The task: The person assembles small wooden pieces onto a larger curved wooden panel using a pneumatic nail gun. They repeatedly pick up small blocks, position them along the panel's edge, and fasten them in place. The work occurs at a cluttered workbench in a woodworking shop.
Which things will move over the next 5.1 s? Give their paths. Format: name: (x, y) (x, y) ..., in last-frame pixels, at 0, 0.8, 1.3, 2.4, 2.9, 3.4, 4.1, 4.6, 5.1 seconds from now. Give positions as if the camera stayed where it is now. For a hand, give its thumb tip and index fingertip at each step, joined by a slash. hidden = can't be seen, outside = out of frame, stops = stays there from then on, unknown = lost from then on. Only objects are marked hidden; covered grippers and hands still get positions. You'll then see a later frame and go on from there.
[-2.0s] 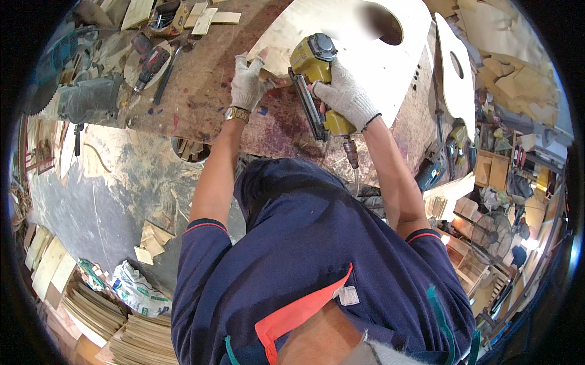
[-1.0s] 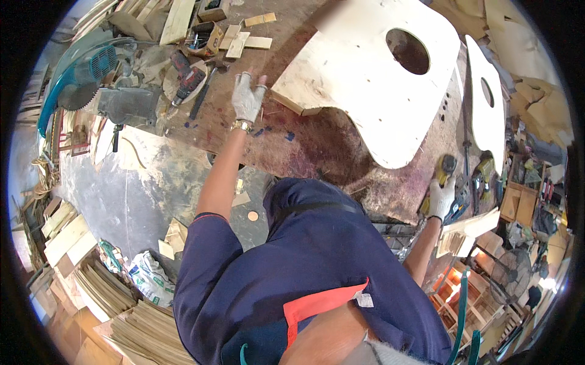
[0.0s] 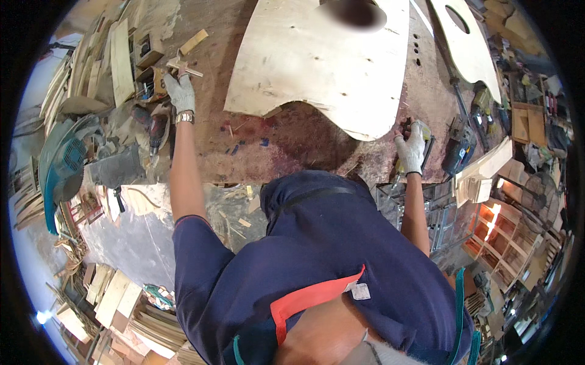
wide rectangular wooden block: (192, 71) (176, 71) (255, 115) (293, 137) (282, 161) (275, 150) (304, 104) (306, 99) (309, 98)
narrow rectangular wooden block: (178, 67) (213, 110) stops
left hand: (187, 66)/(177, 67) (188, 79)/(174, 77) (271, 119)/(259, 101) (288, 128)/(286, 114) (254, 152)/(283, 119) (263, 144)/(269, 132) (307, 108)/(298, 101) (315, 103)/(298, 93) (314, 100)/(296, 90)
right hand: (399, 133)/(412, 121) (394, 138)/(406, 126) (315, 131)/(315, 111) (310, 168)/(314, 165) (300, 152)/(301, 152) (359, 146)/(357, 146) (361, 122)/(350, 120) stops

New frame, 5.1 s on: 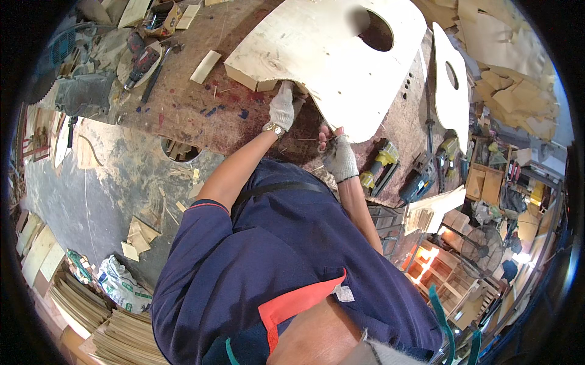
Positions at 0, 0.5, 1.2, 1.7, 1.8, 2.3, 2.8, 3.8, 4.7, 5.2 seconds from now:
yellow pneumatic nail gun: (379, 166) (379, 166) (379, 166) (379, 166) (379, 166) (380, 163) (390, 126) (334, 98) (403, 164) (379, 171)
narrow rectangular wooden block: (206, 67) (206, 67) (206, 67) (206, 67) (206, 67) (206, 67) (206, 67) (206, 67) (206, 67) (218, 90)
left hand: (300, 95)/(287, 80) (307, 104)/(293, 88) (307, 104)/(293, 85) (306, 102)/(293, 87) (306, 102)/(292, 87) (300, 107)/(288, 86) (301, 104)/(292, 86) (305, 109)/(295, 85) (206, 74)/(193, 65) (233, 91)/(220, 82)
right hand: (342, 126)/(328, 125) (345, 128)/(331, 127) (346, 129)/(331, 129) (346, 129)/(331, 128) (344, 129)/(330, 129) (368, 165)/(386, 165) (389, 131)/(396, 119) (331, 101)/(340, 85) (393, 163)/(405, 160) (356, 156)/(357, 155)

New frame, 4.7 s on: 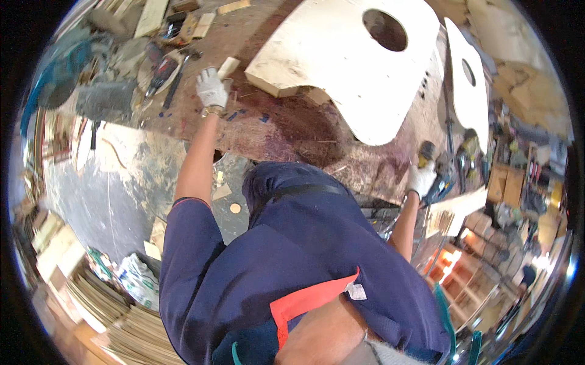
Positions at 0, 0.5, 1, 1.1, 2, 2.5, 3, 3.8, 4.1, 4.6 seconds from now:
yellow pneumatic nail gun: (424, 166) (400, 173) (400, 173) (400, 173) (400, 173) (400, 172) (402, 174) (402, 174) (401, 172) (412, 177)
large curved plywood panel with round hole: (352, 57) (352, 57) (350, 68) (351, 69) (350, 68) (348, 68) (348, 68) (354, 69) stops
narrow rectangular wooden block: (227, 68) (239, 95) (334, 126) (335, 127) (336, 129) (334, 129) (337, 129) (337, 130) (339, 131) (345, 131)
left hand: (228, 79)/(215, 70) (254, 95)/(242, 87) (339, 136)/(334, 117) (340, 136)/(337, 116) (340, 137)/(336, 121) (345, 139)/(335, 119) (345, 139)/(337, 117) (336, 139)/(336, 118) (345, 137)/(338, 117) (347, 138)/(341, 120)
right hand: (414, 165)/(426, 163) (377, 158)/(378, 157) (368, 140)/(357, 140) (367, 141)/(357, 140) (369, 140)/(357, 142) (395, 169)/(398, 173) (381, 163)/(382, 166) (360, 140)/(352, 141) (383, 158)/(387, 160) (405, 171)/(415, 172)

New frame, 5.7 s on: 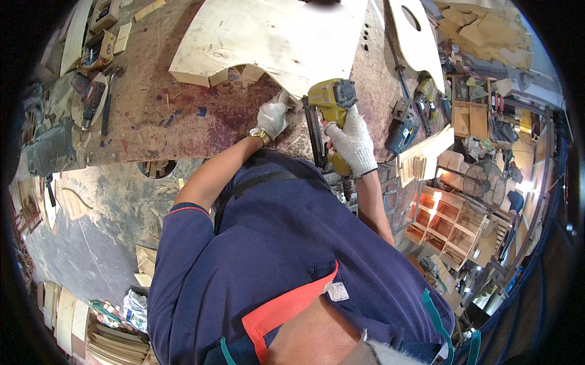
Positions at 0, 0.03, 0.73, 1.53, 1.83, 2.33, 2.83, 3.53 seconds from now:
yellow pneumatic nail gun: (329, 120) (330, 121) (326, 113) (374, 117) (352, 117) (356, 142) (327, 118) (348, 120)
large curved plywood panel with round hole: (283, 38) (283, 38) (283, 38) (286, 19) (286, 22) (281, 32) stops
left hand: (289, 105)/(290, 92) (290, 104)/(291, 92) (291, 94)/(293, 94) (298, 97)/(291, 92) (292, 98)/(286, 95) (249, 77)/(254, 76) (269, 74)/(253, 93) (268, 71)/(256, 89)
right hand: (329, 121)/(336, 103) (330, 121)/(337, 102) (324, 116)/(333, 98) (365, 117)/(377, 114) (346, 123)/(365, 111) (353, 140)/(360, 126) (324, 119)/(333, 104) (348, 122)/(354, 109)

